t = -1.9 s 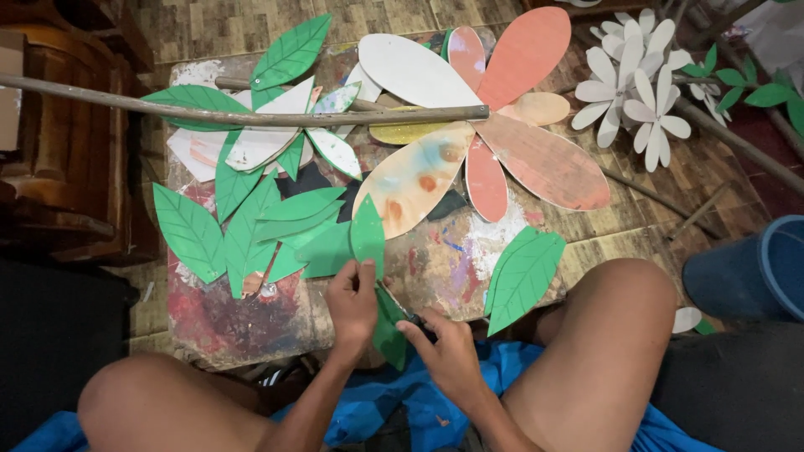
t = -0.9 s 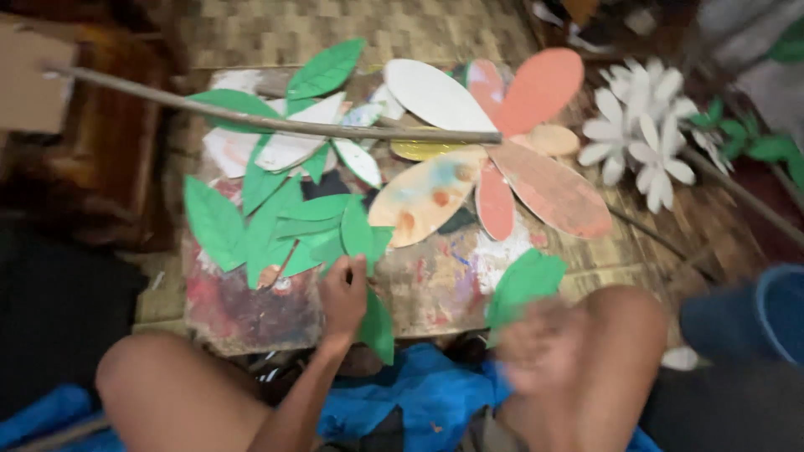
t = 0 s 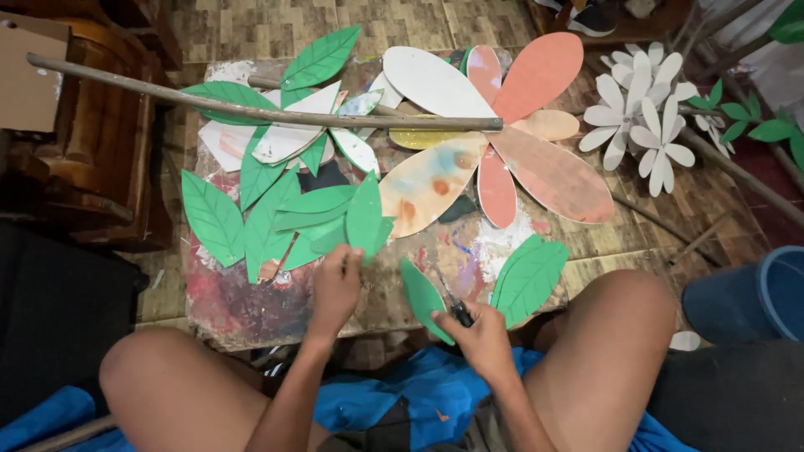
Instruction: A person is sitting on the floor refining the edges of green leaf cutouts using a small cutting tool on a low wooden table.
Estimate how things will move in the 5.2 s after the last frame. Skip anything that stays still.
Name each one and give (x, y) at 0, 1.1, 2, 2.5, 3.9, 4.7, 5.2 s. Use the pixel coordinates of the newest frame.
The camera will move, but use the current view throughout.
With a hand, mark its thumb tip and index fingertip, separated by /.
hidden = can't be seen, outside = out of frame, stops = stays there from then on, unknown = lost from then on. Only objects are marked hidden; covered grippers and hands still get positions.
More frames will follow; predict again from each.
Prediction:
black-handled screwdriver: (457, 305) (470, 304) (479, 304) (473, 319) (493, 306) (487, 301) (483, 303)
green leaf cutout: (364, 216) (421, 278) (432, 302) (418, 291) (436, 301) (373, 235) (385, 252)
green leaf cutout: (425, 299) (442, 289) (437, 304) (438, 284) (438, 304) (375, 236) (388, 252)
wide green leaf cutout: (356, 242) (356, 242) (356, 242) (356, 242) (356, 242) (368, 240) (379, 255)
left hand: (357, 254)/(355, 267) (408, 312)/(409, 325) (388, 277)/(395, 277) (383, 270)/(393, 274) (394, 276)/(401, 277) (381, 263)/(350, 220) (386, 273)/(364, 245)
right hand: (439, 317)/(461, 336) (457, 307)/(455, 319) (477, 321)/(477, 302) (469, 329)/(474, 308) (476, 308)/(482, 300) (475, 312)/(479, 304) (472, 313)/(478, 315)

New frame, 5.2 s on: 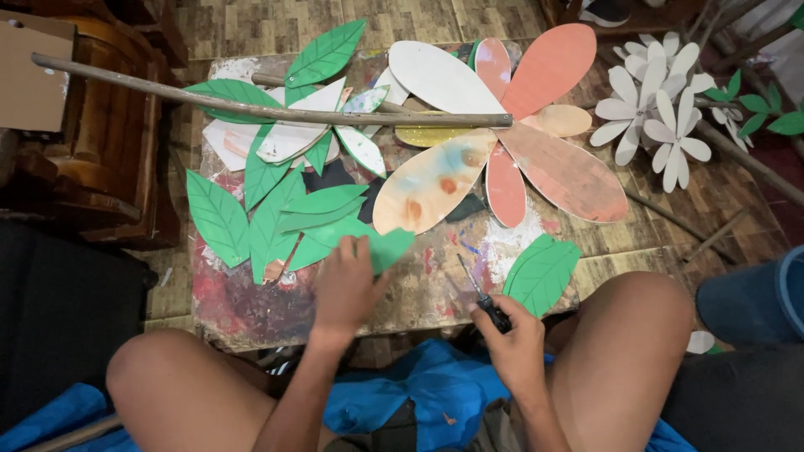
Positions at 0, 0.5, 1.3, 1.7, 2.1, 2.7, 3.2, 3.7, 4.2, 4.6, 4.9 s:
black-handled screwdriver: (486, 301) (541, 291) (451, 313) (406, 282) (406, 263) (407, 273) stops
dark sandpaper piece: (467, 206) (467, 206) (467, 206) (467, 206) (467, 206) (467, 206) (467, 206) (467, 206) (467, 206) (442, 220) (447, 259)
green leaf cutout with tan back: hidden hidden (531, 280) (531, 280) (531, 280) (539, 273) (536, 275) (495, 284) (393, 289) (378, 317) (390, 320)
narrow green leaf cutout: (324, 200) (324, 200) (334, 196) (328, 191) (317, 186) (325, 201) (311, 214) stops
coral red leaf cutout: hidden hidden hidden (328, 195) (319, 185) (313, 182) stops
left hand: (388, 270)/(365, 242) (502, 300)/(501, 279) (314, 241)/(310, 206) (300, 222)/(307, 206) (289, 217)/(293, 195) (296, 221)/(297, 214) (371, 259)/(363, 261) (409, 292)/(406, 251) (409, 304)/(400, 269) (369, 282)/(399, 270) (396, 305)/(395, 282)
right hand: (475, 312)/(482, 313) (523, 295)/(519, 296) (447, 330)/(445, 302) (415, 318)/(408, 280) (421, 299)/(421, 269) (520, 292)/(562, 272) (516, 293)/(549, 283) (516, 290)/(513, 278) (472, 220)/(473, 194) (457, 232)/(461, 222) (471, 243)/(469, 254)

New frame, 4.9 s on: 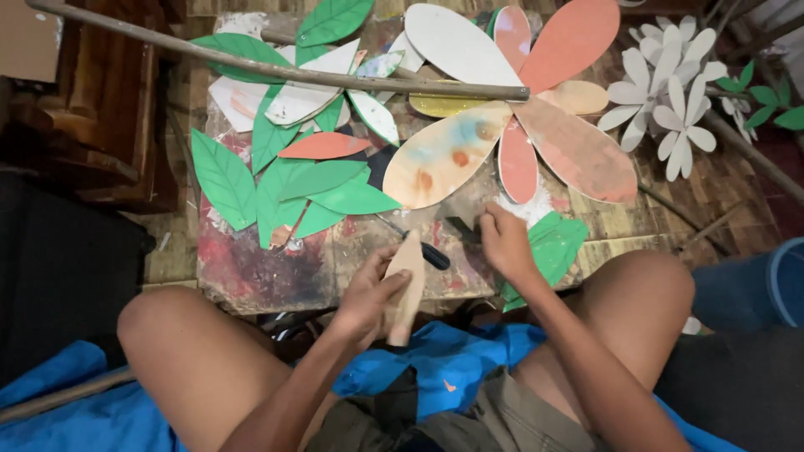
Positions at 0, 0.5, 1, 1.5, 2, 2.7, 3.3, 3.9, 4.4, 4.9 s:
dark sandpaper piece: (465, 229) (466, 237) (436, 281) (442, 271) (450, 273) (463, 275) (458, 271) (450, 273) stops
green leaf cutout with tan back: (403, 286) (402, 284) (406, 305) (403, 302) (406, 294) stops
left hand: (407, 273)/(405, 251) (399, 294)/(394, 287) (400, 319)/(414, 291) (397, 319)/(404, 295) (403, 310)/(407, 290) (404, 311)/(416, 284) (403, 312)/(419, 280) (404, 310)/(414, 281) (410, 300)/(406, 307) (409, 299)/(415, 295)
right hand: (483, 217)/(479, 227) (469, 247)/(476, 243) (447, 307)/(437, 275) (449, 300)/(442, 265) (433, 314)/(434, 274) (457, 282)/(463, 268) (449, 275)/(445, 290) (441, 277)/(434, 296) (440, 275)/(433, 291) (444, 271)/(440, 285)

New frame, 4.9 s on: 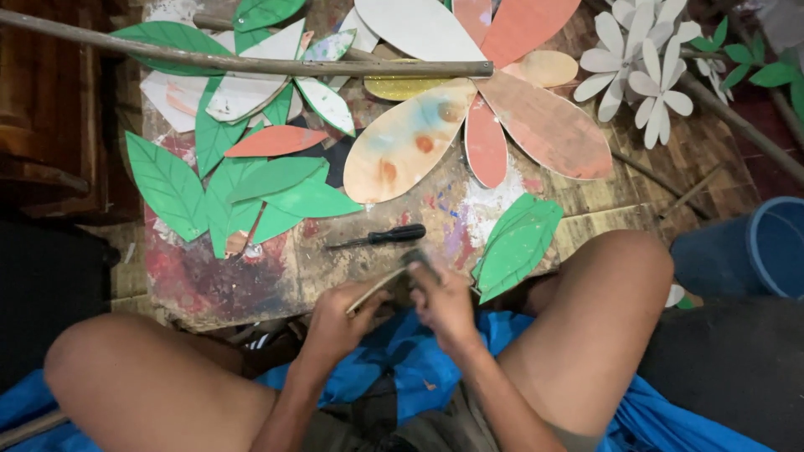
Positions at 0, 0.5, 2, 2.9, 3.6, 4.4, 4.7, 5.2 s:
dark sandpaper piece: (417, 265) (408, 281) (384, 278) (397, 288) (407, 270) (409, 265) (392, 272) (417, 256)
left hand: (382, 295)/(389, 290) (381, 300)/(389, 277) (377, 300)/(379, 305) (380, 300)/(387, 291) (382, 294)/(391, 278) (386, 291)/(384, 302) (383, 290)/(376, 306) (387, 290)/(372, 316)
right hand: (417, 262)/(414, 277) (399, 283)/(403, 304) (384, 284)/(389, 303) (388, 290)/(402, 330) (404, 271)/(407, 295) (400, 262)/(401, 294) (379, 277)/(391, 305) (412, 257)/(411, 285)

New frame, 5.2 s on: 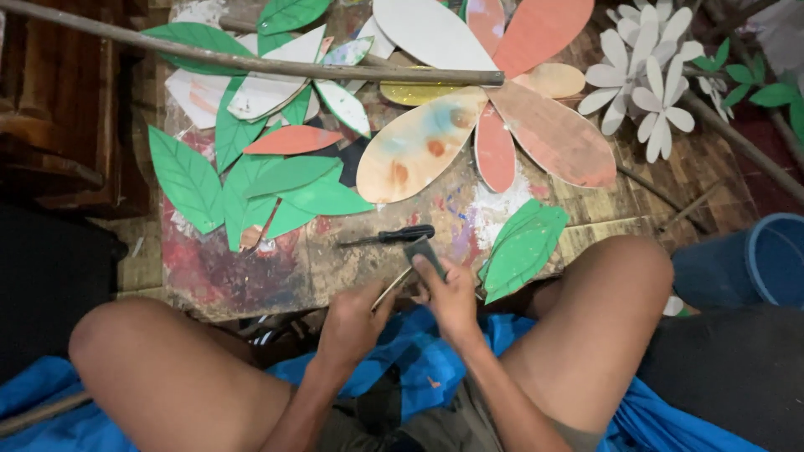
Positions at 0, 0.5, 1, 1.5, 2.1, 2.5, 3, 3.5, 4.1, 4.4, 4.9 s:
black-handled screwdriver: (393, 235) (393, 235) (393, 235) (393, 235) (393, 235) (393, 235) (393, 235) (384, 237) (421, 331) (411, 331) (403, 328)
dark sandpaper piece: (423, 256) (406, 276) (445, 255) (462, 237) (494, 216) stops
green leaf cutout with tan back: (393, 286) (388, 286) (396, 276) (392, 278) (393, 275) (395, 269) (386, 279) (374, 304) (379, 339) stops
left hand: (393, 288)/(377, 313) (383, 300)/(380, 287) (383, 290)/(382, 281) (369, 285)/(373, 267) (373, 292)/(376, 267) (376, 288)/(382, 268) (365, 272)/(368, 263) (371, 288)/(362, 292) (381, 292)/(364, 266) (385, 285)/(365, 278) (383, 287)/(369, 272)
right hand: (418, 257)/(416, 284) (403, 283)/(410, 311) (439, 253)/(437, 272) (438, 258)/(472, 229) (434, 260)/(431, 248) (440, 259)/(438, 251) (421, 277)/(419, 269) (396, 251)/(390, 232) (436, 369)/(430, 326) (429, 376)/(417, 334) (423, 373)/(409, 331)

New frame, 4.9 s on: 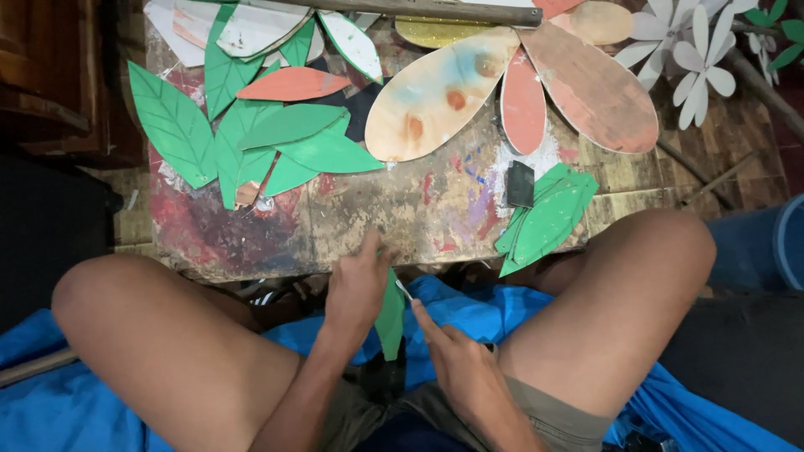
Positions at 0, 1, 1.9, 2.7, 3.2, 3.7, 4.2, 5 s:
black-handled screwdriver: (412, 301) (435, 302) (435, 298) (423, 306) (428, 305) (431, 302) (412, 318) (409, 315)
green leaf cutout with tan back: (391, 314) (393, 312) (387, 297) (378, 320) (391, 324) (392, 322) (390, 319) (386, 299)
left hand: (391, 256)/(377, 240) (392, 255)/(381, 249) (379, 239)/(378, 243) (402, 259)/(410, 262) (411, 261)/(420, 263) (406, 258)/(415, 261) (390, 252)/(402, 255) (387, 290)/(392, 300)
right hand: (431, 348)/(418, 304) (442, 337)/(431, 293) (443, 329)/(435, 293) (397, 307)/(398, 300) (404, 307)/(406, 311) (410, 305)/(405, 307) (384, 323)/(394, 329) (412, 333)/(404, 292)

